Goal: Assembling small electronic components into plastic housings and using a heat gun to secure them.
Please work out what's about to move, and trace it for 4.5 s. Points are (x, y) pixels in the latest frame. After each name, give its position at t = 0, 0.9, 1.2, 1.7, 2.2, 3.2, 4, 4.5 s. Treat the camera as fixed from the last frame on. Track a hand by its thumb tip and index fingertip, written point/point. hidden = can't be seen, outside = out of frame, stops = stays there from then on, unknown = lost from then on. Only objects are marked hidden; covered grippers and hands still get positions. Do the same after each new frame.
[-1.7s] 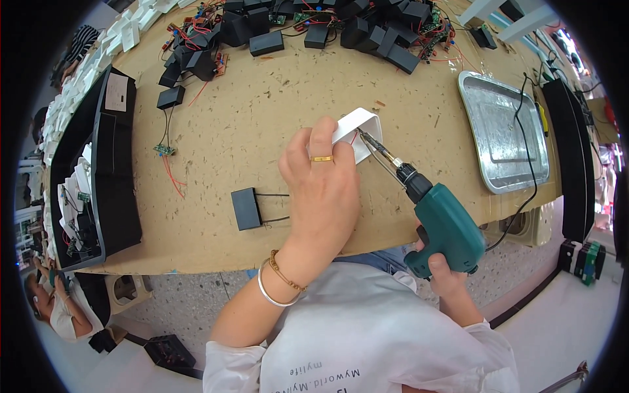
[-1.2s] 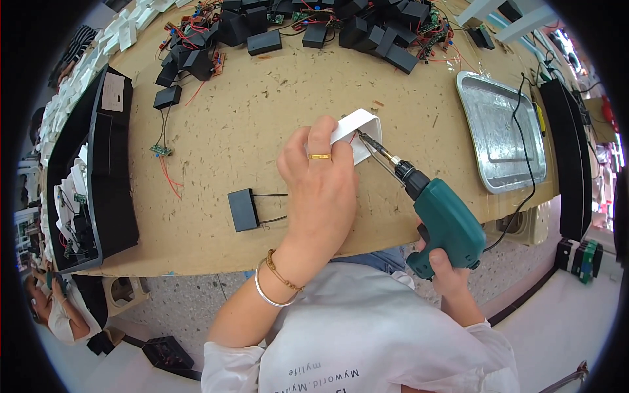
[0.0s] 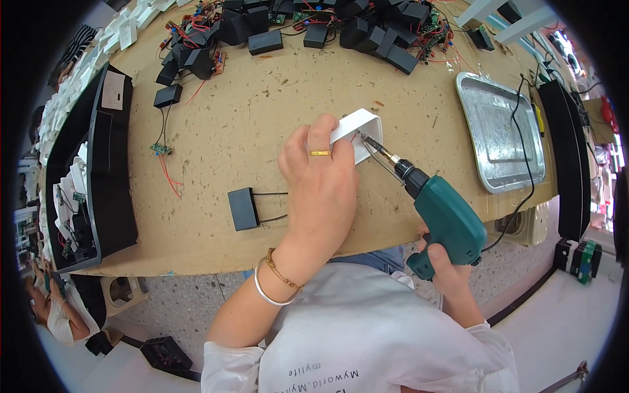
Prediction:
teal soldering gun: (446, 218) (446, 219) (446, 219) (453, 221) (460, 226) (465, 223) (475, 220) (478, 228)
white plastic housing: (354, 136) (353, 135) (352, 135) (351, 135) (350, 136) (347, 135) (363, 107) (380, 126)
black capacitor with wired circuit board: (243, 208) (243, 209) (243, 209) (242, 210) (240, 210) (248, 207) (265, 203) (272, 200)
right hand: (427, 251)/(429, 215) (427, 248)/(427, 229) (427, 246)/(427, 228) (437, 254)/(434, 212) (449, 259)/(436, 214) (454, 255)/(433, 213) (467, 250)/(439, 215) (471, 257)/(445, 223)

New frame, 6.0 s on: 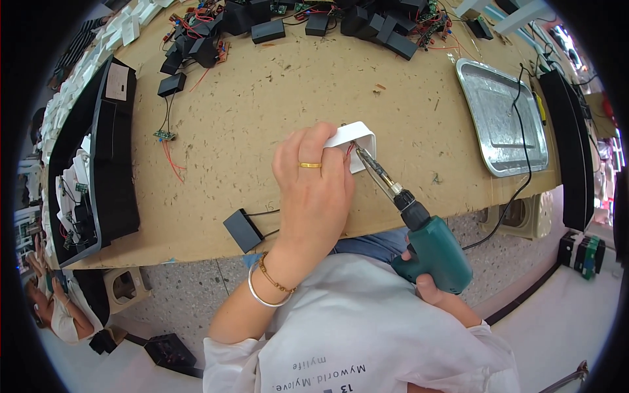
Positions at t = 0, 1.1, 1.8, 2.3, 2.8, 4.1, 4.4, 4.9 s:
teal soldering gun: (436, 252) (427, 243) (428, 240) (432, 242) (471, 253) (464, 142) (479, 148) (474, 140)
white plastic housing: (350, 147) (349, 145) (349, 146) (350, 145) (350, 148) hidden (76, 187) (76, 187)
left hand: (343, 165)/(339, 157) (336, 161)/(337, 155) (337, 162)/(337, 154) (341, 166)/(337, 153) (342, 166)/(336, 154) (122, 36)/(105, 42) outside outside
right hand: (415, 278)/(408, 247) (402, 267)/(402, 250) (402, 262)/(405, 247) (403, 267)/(406, 248) (449, 280)/(434, 235) (478, 164)/(444, 154) (490, 178)/(451, 158) (481, 166)/(447, 155)

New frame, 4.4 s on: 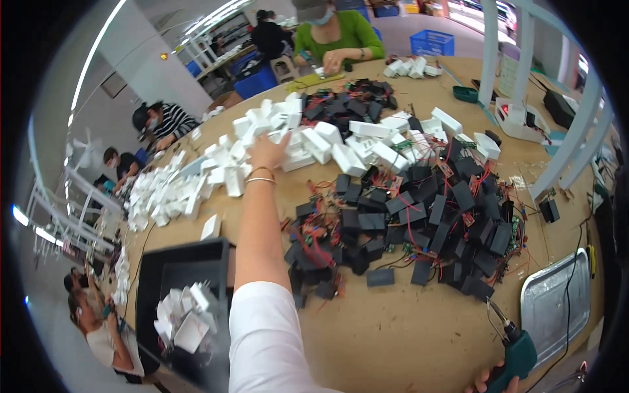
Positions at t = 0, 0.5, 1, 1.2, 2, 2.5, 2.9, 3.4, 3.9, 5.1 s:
teal soldering gun: (520, 355) (518, 347) (511, 346) (512, 346) (516, 349) (517, 348) (513, 349) (515, 349) (517, 346) (514, 381)
white plastic housing: hidden hidden (334, 215) (372, 300) (415, 360) (401, 348) (401, 348) (401, 348) (401, 348) (422, 348)
black capacitor with wired circuit board: (290, 296) (290, 296) (290, 296) (290, 296) (290, 296) (290, 296) (306, 378) (327, 381) (318, 367) (346, 385)
left hand: (289, 138)/(263, 134) (342, 178)/(319, 167) (338, 229)/(333, 217) (353, 300)/(348, 279) (405, 359)/(416, 341) (283, 347)/(285, 344) (303, 358)/(308, 350) (361, 356)/(360, 335) (386, 361)/(382, 353) (413, 365)/(412, 363)
right hand: (518, 379)/(498, 363) (515, 372)/(496, 358) (512, 360)/(491, 352) (511, 362)/(491, 352) (513, 364)/(496, 353) (515, 364)/(498, 353) (512, 364)/(493, 354) (513, 363)/(495, 354) (515, 361)/(497, 352) outside/(491, 381)

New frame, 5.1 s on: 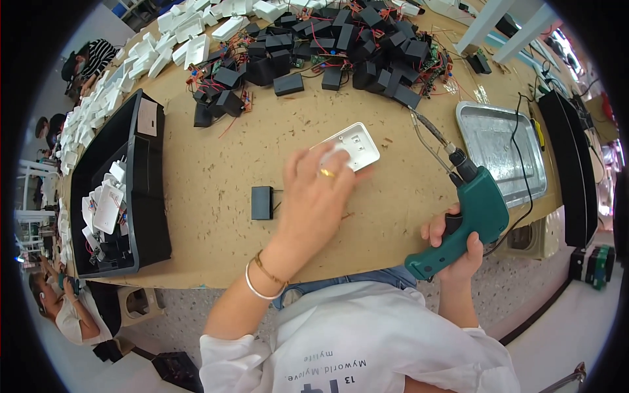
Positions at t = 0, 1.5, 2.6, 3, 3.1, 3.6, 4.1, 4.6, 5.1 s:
teal soldering gun: (482, 203) (455, 239) (441, 235) stops
white plastic housing: (348, 150) (349, 163) stops
right hand: (479, 235)/(451, 208) (441, 271)/(429, 237) (417, 265)/(419, 233) (417, 265)/(418, 236) (417, 266)/(418, 237) (415, 264)/(417, 250) (417, 262)/(418, 239) stops

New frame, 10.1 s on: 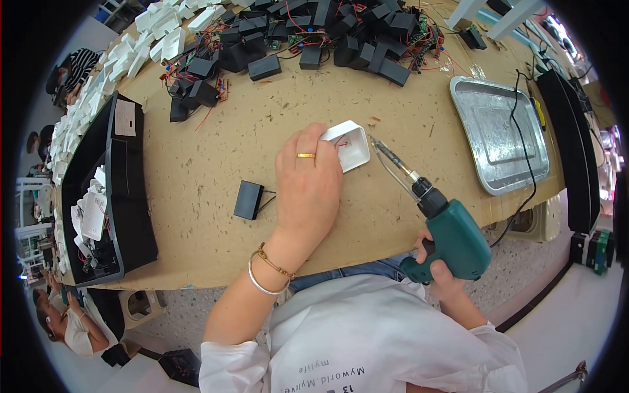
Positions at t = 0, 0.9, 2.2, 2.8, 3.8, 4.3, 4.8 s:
teal soldering gun: (457, 237) (457, 188) (468, 162) (467, 161) (465, 158) (468, 159) (470, 221)
white plastic housing: (344, 146) (54, 198) (79, 206) stops
black capacitor with wired circuit board: (248, 199) (94, 252) hidden hidden hidden hidden hidden
white plastic housing: (173, 44) (173, 44) (320, 148) (284, 130) (284, 130) (284, 130) (325, 159)
black capacitor with wired circuit board: hidden hidden hidden (182, 84) (210, 204) (225, 207) (245, 211)
left hand: (333, 158)/(328, 148) (61, 205)/(55, 207) (321, 171)/(305, 128) (165, 76)/(169, 64) (217, 125)/(218, 116) (284, 128)/(274, 131) (328, 178)/(324, 167)
right hand: (431, 268)/(422, 232) (463, 217)/(432, 201) (480, 189)/(445, 179) (476, 185)/(445, 177) (475, 181)/(445, 171) (478, 186)/(446, 175) (464, 259)/(437, 227)

